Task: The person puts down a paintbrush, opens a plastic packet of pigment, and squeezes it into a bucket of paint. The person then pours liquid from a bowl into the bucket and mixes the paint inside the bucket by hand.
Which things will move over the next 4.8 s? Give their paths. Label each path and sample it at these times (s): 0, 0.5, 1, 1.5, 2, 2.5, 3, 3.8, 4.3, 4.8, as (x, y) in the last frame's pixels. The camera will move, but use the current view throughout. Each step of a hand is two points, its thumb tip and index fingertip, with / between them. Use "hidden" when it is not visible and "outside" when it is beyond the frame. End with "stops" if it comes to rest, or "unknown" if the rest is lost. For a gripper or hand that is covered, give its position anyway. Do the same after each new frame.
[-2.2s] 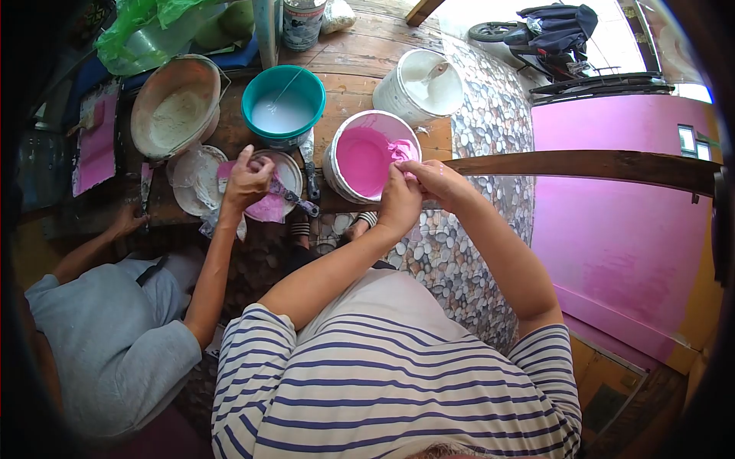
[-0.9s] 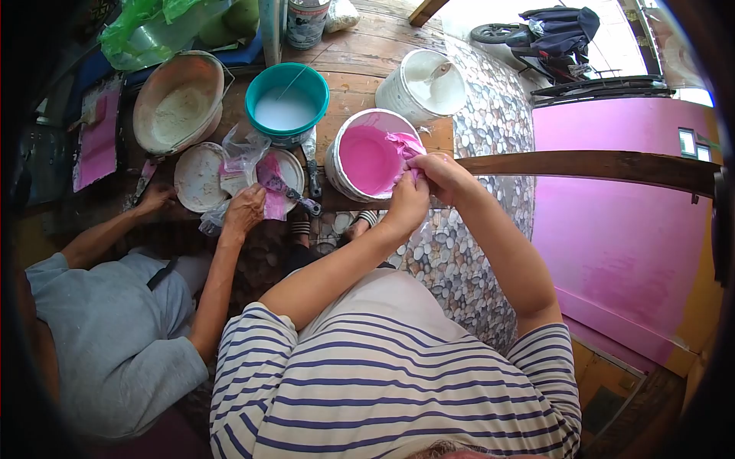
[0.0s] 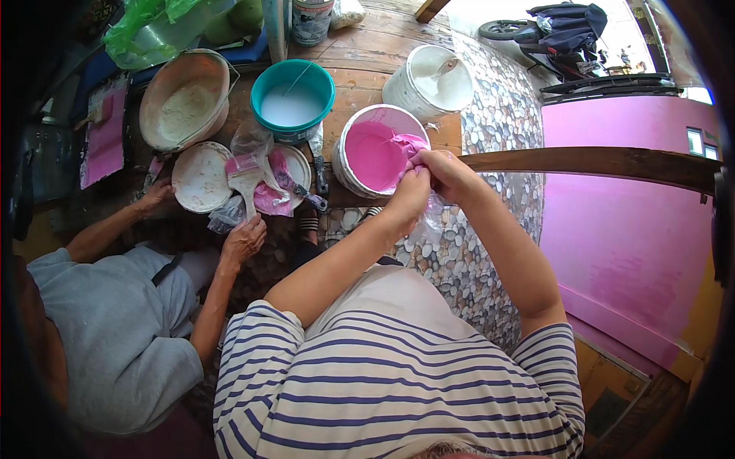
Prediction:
left hand: (426, 164)/(439, 167) (428, 174)/(426, 180) (427, 181)/(429, 186) (433, 186)/(430, 190) (429, 183)/(428, 189) (431, 183)/(431, 187) (436, 186)/(430, 190) (434, 183)/(431, 185) (434, 179)/(430, 183) (436, 174)/(434, 182)
right hand: (414, 158)/(408, 164) (412, 158)/(408, 161) (413, 150)/(410, 153) (411, 150)/(407, 153) (402, 145)/(402, 157) (406, 140)/(401, 152) (411, 141)/(408, 149) (408, 133)/(407, 151) (409, 134)/(408, 150) (405, 155)/(419, 149)

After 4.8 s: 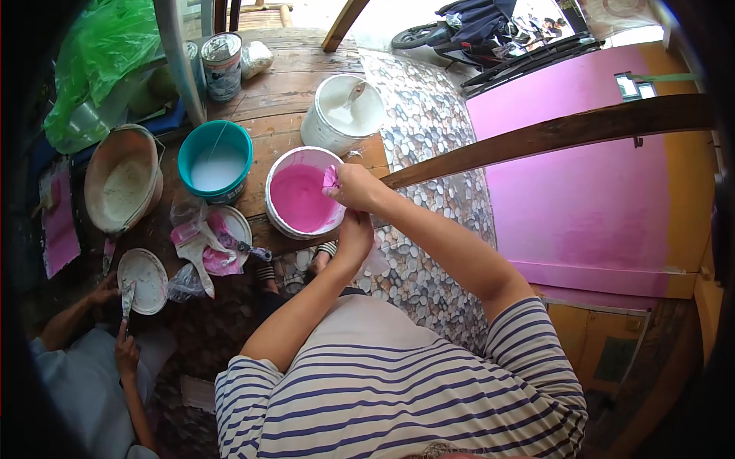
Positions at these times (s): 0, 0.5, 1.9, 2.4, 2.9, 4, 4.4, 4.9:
right hand: (327, 192)/(340, 182) (328, 174)/(336, 167) (321, 173)/(331, 171) (324, 172)/(329, 171) (327, 169)/(325, 168) (325, 173)/(322, 173) (324, 172)/(327, 172) (327, 174)/(327, 169)

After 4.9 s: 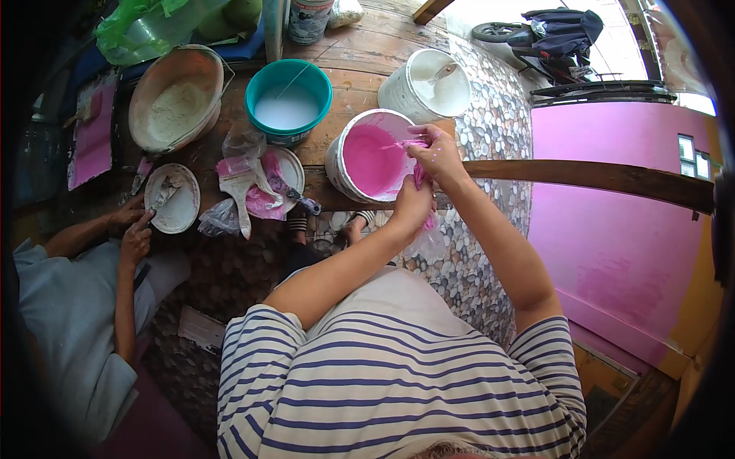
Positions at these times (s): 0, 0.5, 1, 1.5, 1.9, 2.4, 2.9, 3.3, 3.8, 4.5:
plastic packet of pink pigment: (418, 172) (417, 175) (415, 177) (415, 178) (415, 178) (413, 178) (409, 180) (402, 185) (384, 194) (376, 200)
left hand: (430, 174)/(431, 181) (426, 173)/(430, 179) (424, 178)/(427, 181) (424, 178)/(427, 181) (425, 179)/(427, 180) (423, 179)/(422, 181) (420, 183)/(419, 179) (409, 183)/(412, 179) (389, 194)/(375, 182) (390, 199)/(373, 186)
right hand: (407, 144)/(407, 139) (408, 148)/(410, 140) (407, 149)/(409, 142) (411, 150)/(412, 143) (411, 149)/(413, 142) (408, 153)/(411, 145) (406, 151)/(409, 145) (395, 153)/(394, 150) (367, 160)/(370, 159) (351, 171)/(346, 171)

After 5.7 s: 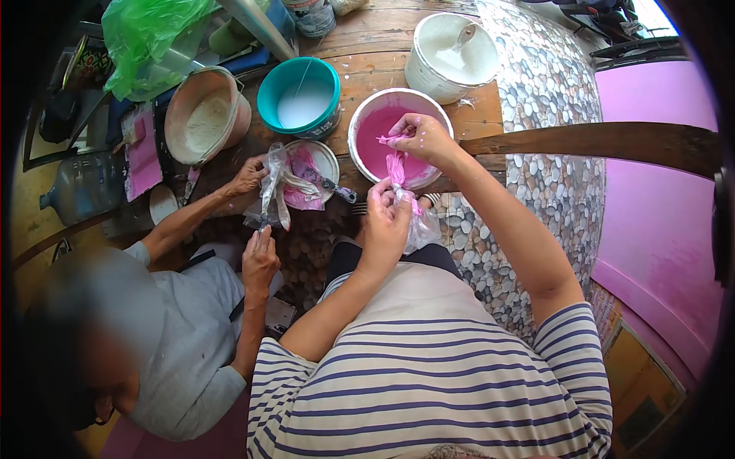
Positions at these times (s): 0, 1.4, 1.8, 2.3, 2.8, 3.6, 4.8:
plastic packet of pink pigment: (397, 179) (311, 190) (305, 186) (313, 185) (331, 216) stops
teal plastic bowl: (299, 98) (299, 98) (299, 98) (299, 98) (298, 96) (299, 71) (360, 61)
left hand: (409, 196)/(395, 180) (312, 193)/(305, 186) (307, 196)/(291, 190) (306, 191)/(292, 190) (295, 114)/(301, 121) (282, 105)/(286, 101) (327, 95)/(294, 66)
right hand: (389, 146)/(392, 140) (379, 198)/(369, 174) (443, 192)/(436, 176) (498, 188)/(491, 175) (506, 200)/(498, 192) (474, 160)/(472, 138) (433, 55)/(424, 56)

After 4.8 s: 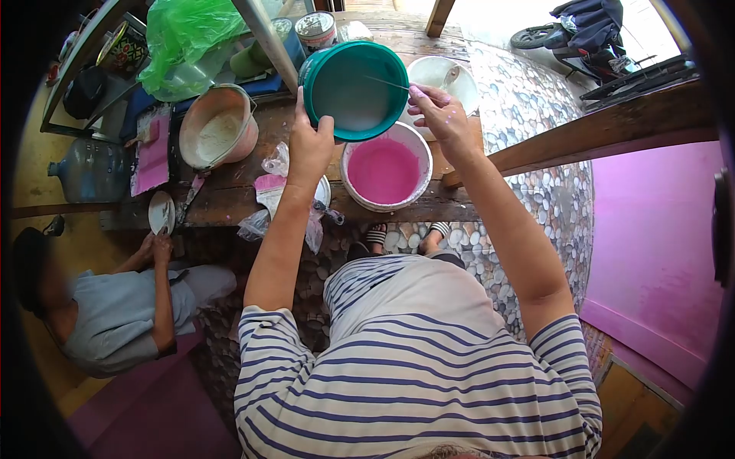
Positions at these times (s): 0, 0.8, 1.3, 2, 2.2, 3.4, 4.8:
teal plastic bowl: (355, 91) (360, 98) (363, 101) (357, 101) (354, 102) (344, 96) (362, 106)
left hand: (326, 115)/(302, 89) (336, 120)/(308, 92) (341, 122)/(311, 93) (332, 123)/(305, 97) (330, 125)/(303, 98) (320, 119)/(316, 103) (336, 137)/(311, 106)
right hand: (412, 87)/(407, 89) (418, 100)/(408, 103) (421, 104)/(411, 104) (412, 100)/(405, 101) (410, 100)/(402, 101) (394, 101)/(398, 89) (369, 147)/(365, 145)

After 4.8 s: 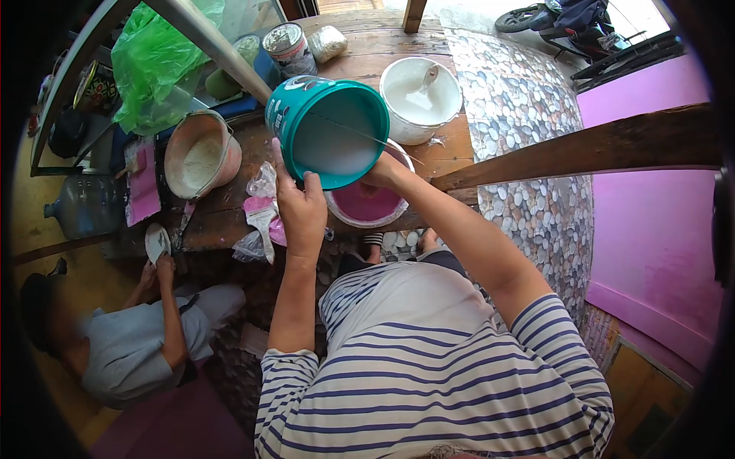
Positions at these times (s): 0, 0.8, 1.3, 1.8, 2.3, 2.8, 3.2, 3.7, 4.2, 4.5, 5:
teal plastic bowl: (331, 132) (330, 132) (326, 129) (299, 111) (305, 121) (309, 125) stops
left hand: (307, 169)/(278, 139) (307, 169)/(277, 140) (300, 165)/(275, 139) (280, 139)/(284, 131) (293, 141)/(302, 138) (297, 146)/(268, 147) (372, 154)/(367, 148) (352, 147)/(372, 148) (349, 148)/(368, 150) (393, 174)/(378, 148) (328, 160)/(366, 148)
right hand: (348, 165)/(344, 162) (348, 166)/(347, 165) (350, 166)/(343, 160) (365, 165)/(364, 174) (355, 160)/(364, 173) (357, 160)/(363, 170) (361, 186)/(361, 165) (363, 181)/(360, 149) (369, 187)/(354, 179) (367, 141)/(353, 152) (370, 150)/(371, 156)

